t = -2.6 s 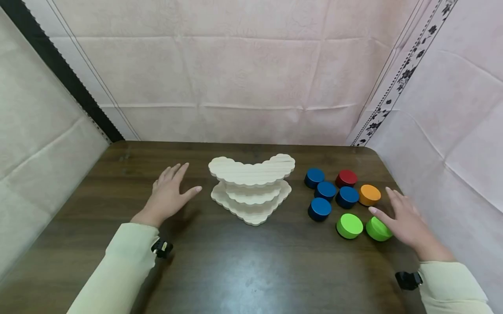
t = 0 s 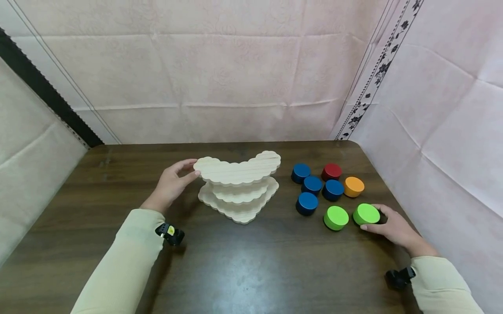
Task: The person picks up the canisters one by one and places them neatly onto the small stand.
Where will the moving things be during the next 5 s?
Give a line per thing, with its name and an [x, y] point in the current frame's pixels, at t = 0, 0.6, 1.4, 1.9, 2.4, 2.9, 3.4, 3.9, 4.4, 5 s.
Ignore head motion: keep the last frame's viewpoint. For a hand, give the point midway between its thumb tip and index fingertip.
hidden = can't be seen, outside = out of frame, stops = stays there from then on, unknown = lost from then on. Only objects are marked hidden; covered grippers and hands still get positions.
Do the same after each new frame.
green round canister: [366, 215] [364, 202] [329, 181] [300, 169] [267, 165] [241, 161] [221, 157] [209, 158] stops
right hand: [362, 217] [359, 203] [326, 182] [297, 170] [265, 168] [239, 165] [218, 160] [206, 162] stops

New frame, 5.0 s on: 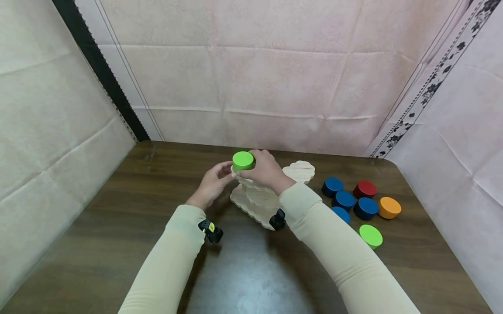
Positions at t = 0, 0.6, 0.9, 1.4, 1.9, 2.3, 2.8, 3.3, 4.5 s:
right hand: [242, 164] [255, 163] [272, 168] [311, 186] [346, 202] [358, 216] [364, 227] [364, 234] [360, 228]

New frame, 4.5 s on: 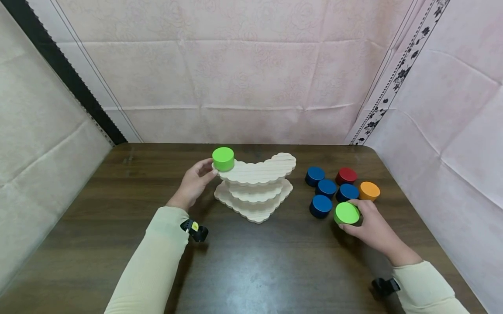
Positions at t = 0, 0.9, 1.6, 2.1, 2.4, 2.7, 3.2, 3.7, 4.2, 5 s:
green round canister: [347, 215] [320, 188] [296, 173] [278, 163] [268, 162] [259, 162] [250, 164] [246, 166] stops
right hand: [342, 215] [317, 188] [293, 173] [276, 164] [266, 163] [256, 164] [246, 165] [241, 168] [241, 167] [281, 172]

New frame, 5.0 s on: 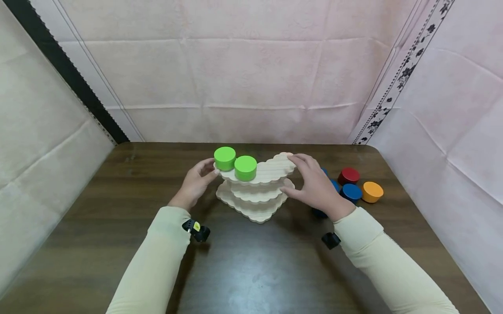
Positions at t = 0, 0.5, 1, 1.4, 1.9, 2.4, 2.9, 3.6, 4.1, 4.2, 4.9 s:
orange round canister: [372, 192] [372, 192] [372, 192] [372, 192] [373, 191] [373, 191] [373, 190] [375, 189] [371, 179] [370, 176] [350, 170]
right hand: [283, 172] [319, 177] [348, 182] [361, 186] [366, 188] [368, 190] [370, 191] [372, 189] [366, 179] [365, 176] [346, 170]

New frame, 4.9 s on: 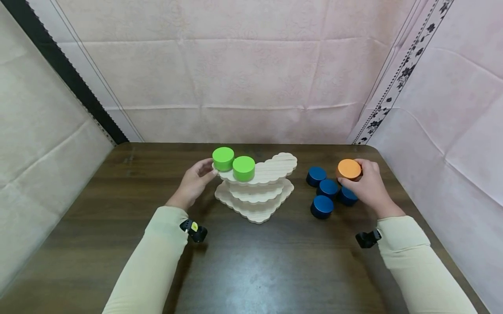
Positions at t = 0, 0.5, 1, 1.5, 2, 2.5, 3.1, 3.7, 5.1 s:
orange round canister: [349, 170] [329, 166] [306, 167] [290, 166] [277, 168] [272, 167] stops
right hand: [345, 170] [326, 167] [303, 168] [287, 168] [274, 169] [269, 169] [268, 166] [289, 170] [323, 195]

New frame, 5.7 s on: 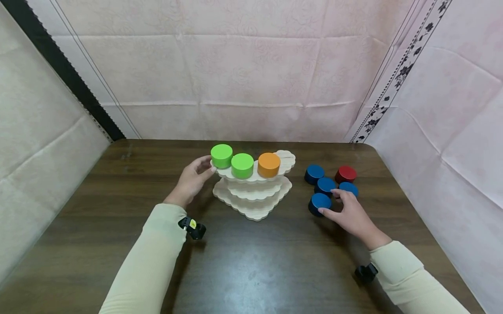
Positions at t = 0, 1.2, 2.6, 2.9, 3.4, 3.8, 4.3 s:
blue round canister: [319, 205] [320, 204] [318, 176] [314, 167] [303, 158] [294, 154] [289, 153]
right hand: [324, 199] [318, 202] [316, 176] [311, 167] [301, 158] [292, 155] [287, 154]

